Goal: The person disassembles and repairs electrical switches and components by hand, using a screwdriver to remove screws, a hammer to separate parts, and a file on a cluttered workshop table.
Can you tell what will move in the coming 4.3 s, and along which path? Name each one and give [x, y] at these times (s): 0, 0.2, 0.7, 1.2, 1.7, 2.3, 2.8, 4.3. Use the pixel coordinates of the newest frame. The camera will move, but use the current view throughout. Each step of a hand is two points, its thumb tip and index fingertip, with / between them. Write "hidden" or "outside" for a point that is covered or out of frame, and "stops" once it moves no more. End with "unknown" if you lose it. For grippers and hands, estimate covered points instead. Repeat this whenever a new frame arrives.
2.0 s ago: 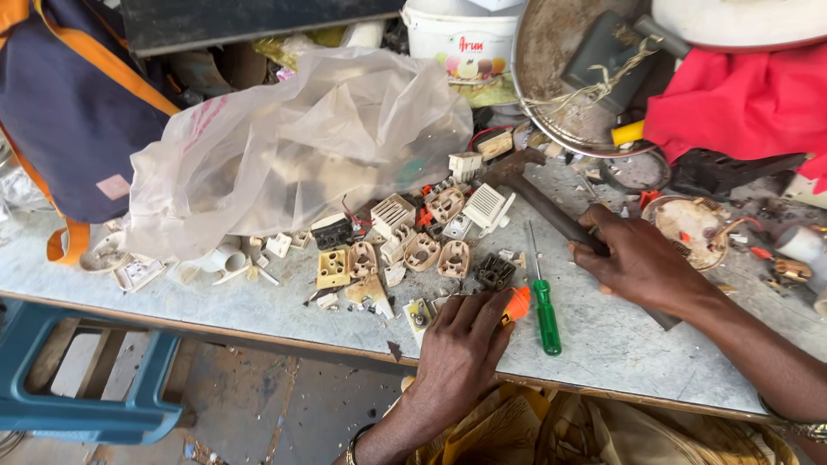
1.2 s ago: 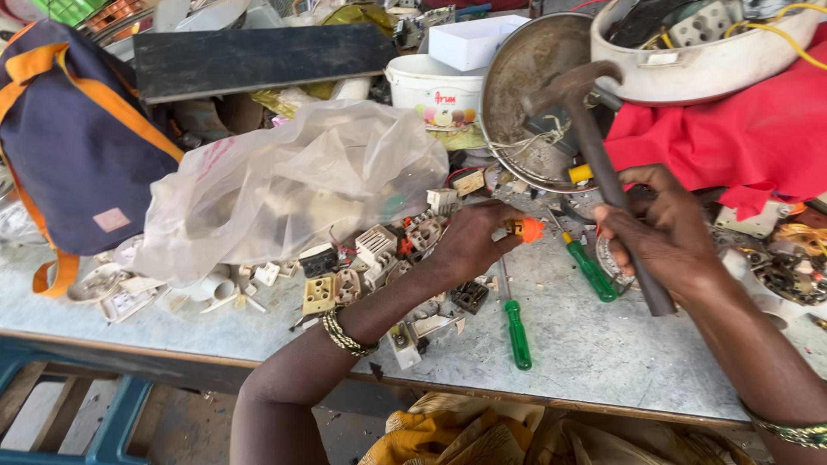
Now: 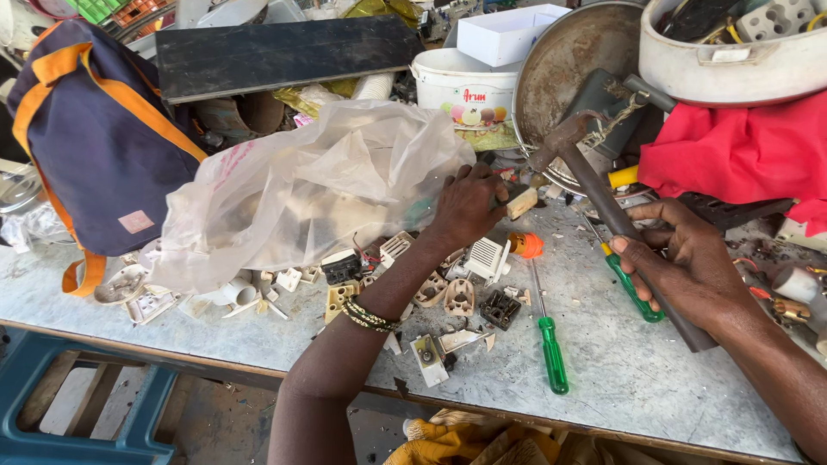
rusty claw hammer: [614, 217] [611, 216] [606, 222] [607, 246] [581, 258] [572, 265] [549, 280] [540, 289]
gray switch with cream face: [517, 200] [528, 209] [533, 216] [570, 220] [622, 293] [629, 302] [591, 252] [588, 233]
left hand: [502, 211]/[498, 196] [517, 215]/[505, 193] [520, 230]/[517, 208] [533, 241]/[541, 218] [575, 318]/[568, 304] [580, 339]/[591, 311] [565, 279]/[557, 244] [370, 259]/[368, 253]
right hand: [613, 242]/[623, 226] [613, 240]/[626, 222] [607, 245]/[616, 228] [589, 261]/[601, 242] [589, 275]/[579, 251] [578, 274]/[574, 260] [566, 300]/[571, 286] [586, 265]/[598, 240]

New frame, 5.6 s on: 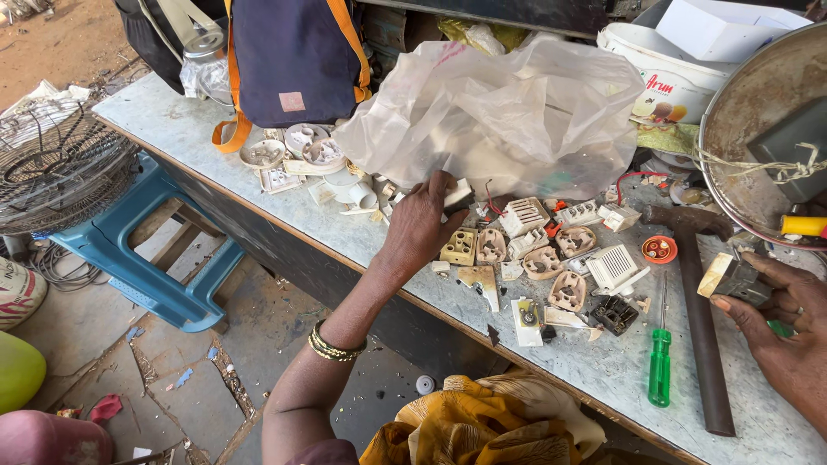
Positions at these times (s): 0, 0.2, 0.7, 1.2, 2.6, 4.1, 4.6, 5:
gray switch with cream face: [734, 279] [735, 278] [733, 285] [728, 289] [742, 298] [728, 299] [724, 300] [721, 300]
black switch with white face: [456, 196] [452, 195] [567, 273] [587, 288] [610, 297] [605, 290] [612, 298] [610, 296]
left hand: [465, 212]/[448, 185] [463, 206]/[444, 193] [549, 264]/[582, 235] [563, 284]/[603, 249] [586, 310]/[613, 265] [609, 329]/[591, 239] [603, 342]/[589, 259] [620, 349]/[584, 255]
right hand: [722, 305]/[750, 258] [725, 306]/[755, 258] [725, 311]/[754, 266] [720, 316]/[742, 268] [732, 321]/[756, 290] [715, 324]/[739, 292] stops

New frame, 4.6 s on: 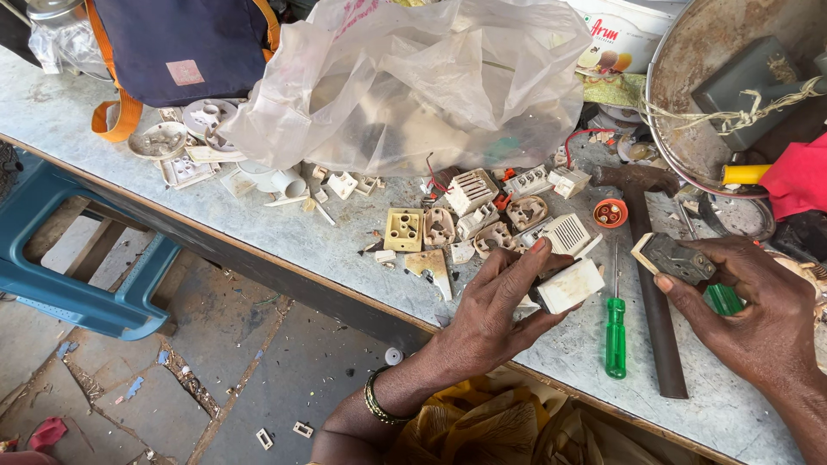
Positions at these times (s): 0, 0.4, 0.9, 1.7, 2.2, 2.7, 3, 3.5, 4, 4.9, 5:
gray switch with cream face: [673, 258] [670, 258] [670, 259] [664, 254] [660, 253] [659, 256] [660, 256] [660, 258] [657, 248] stops
black switch with white face: [569, 285] [567, 284] [590, 318] [558, 281] [557, 292] [557, 286] [556, 286] [558, 287] [429, 215] [354, 197] [385, 198]
left hand: [560, 318]/[542, 239] [578, 326]/[536, 235] [551, 315]/[569, 304] [559, 304]/[563, 251] [529, 291]/[555, 273] [532, 286]/[550, 271] [522, 282]/[543, 279] [535, 295]/[553, 258] [426, 251]/[426, 233] [345, 202]/[334, 181] [377, 203]/[369, 181]
right hand: [663, 286]/[684, 249] [662, 288]/[683, 250] [663, 288]/[682, 252] [662, 282]/[692, 234] [665, 280]/[686, 229] [664, 285]/[685, 234] [664, 284]/[683, 233] [665, 285]/[682, 235] [658, 268]/[682, 225] stops

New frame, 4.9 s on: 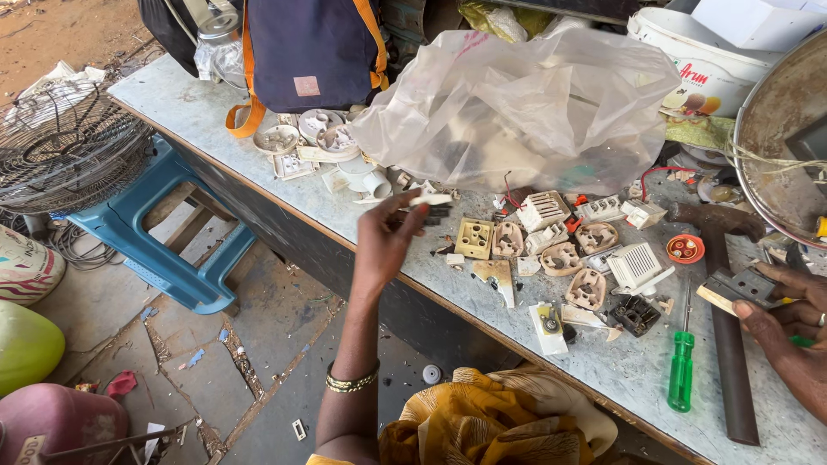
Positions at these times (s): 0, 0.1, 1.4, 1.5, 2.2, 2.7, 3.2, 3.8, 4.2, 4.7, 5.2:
gray switch with cream face: [737, 292] [733, 293] [738, 298] [735, 299] [754, 294] [714, 317] [714, 317] [714, 317] [714, 317] hidden hidden
black switch with white face: [430, 208] [458, 212] hidden hidden [497, 231] stops
white slotted fan regulator with dark knob: [543, 211] [543, 211] [543, 211] [543, 211] [657, 231] [680, 253] [717, 282] [719, 273] [713, 289] [699, 294] [695, 316]
left hand: [424, 209]/[416, 191] [453, 214]/[447, 195] [541, 230]/[567, 186] [541, 226]/[575, 181] [610, 239]/[698, 177] [657, 256]/[717, 217] [663, 298]/[735, 266] [657, 306]/[729, 285] [663, 322]/[709, 301] [662, 332]/[737, 313] [651, 328]/[707, 277]
right hand: [733, 312]/[768, 279] [733, 314]/[765, 278] [734, 330]/[755, 280] [726, 327]/[750, 282] [741, 329]/[767, 275] [749, 328]/[761, 286] [752, 338]/[777, 287] [745, 336]/[757, 305] [747, 339]/[751, 309] [718, 348]/[725, 311] [720, 347]/[722, 348]

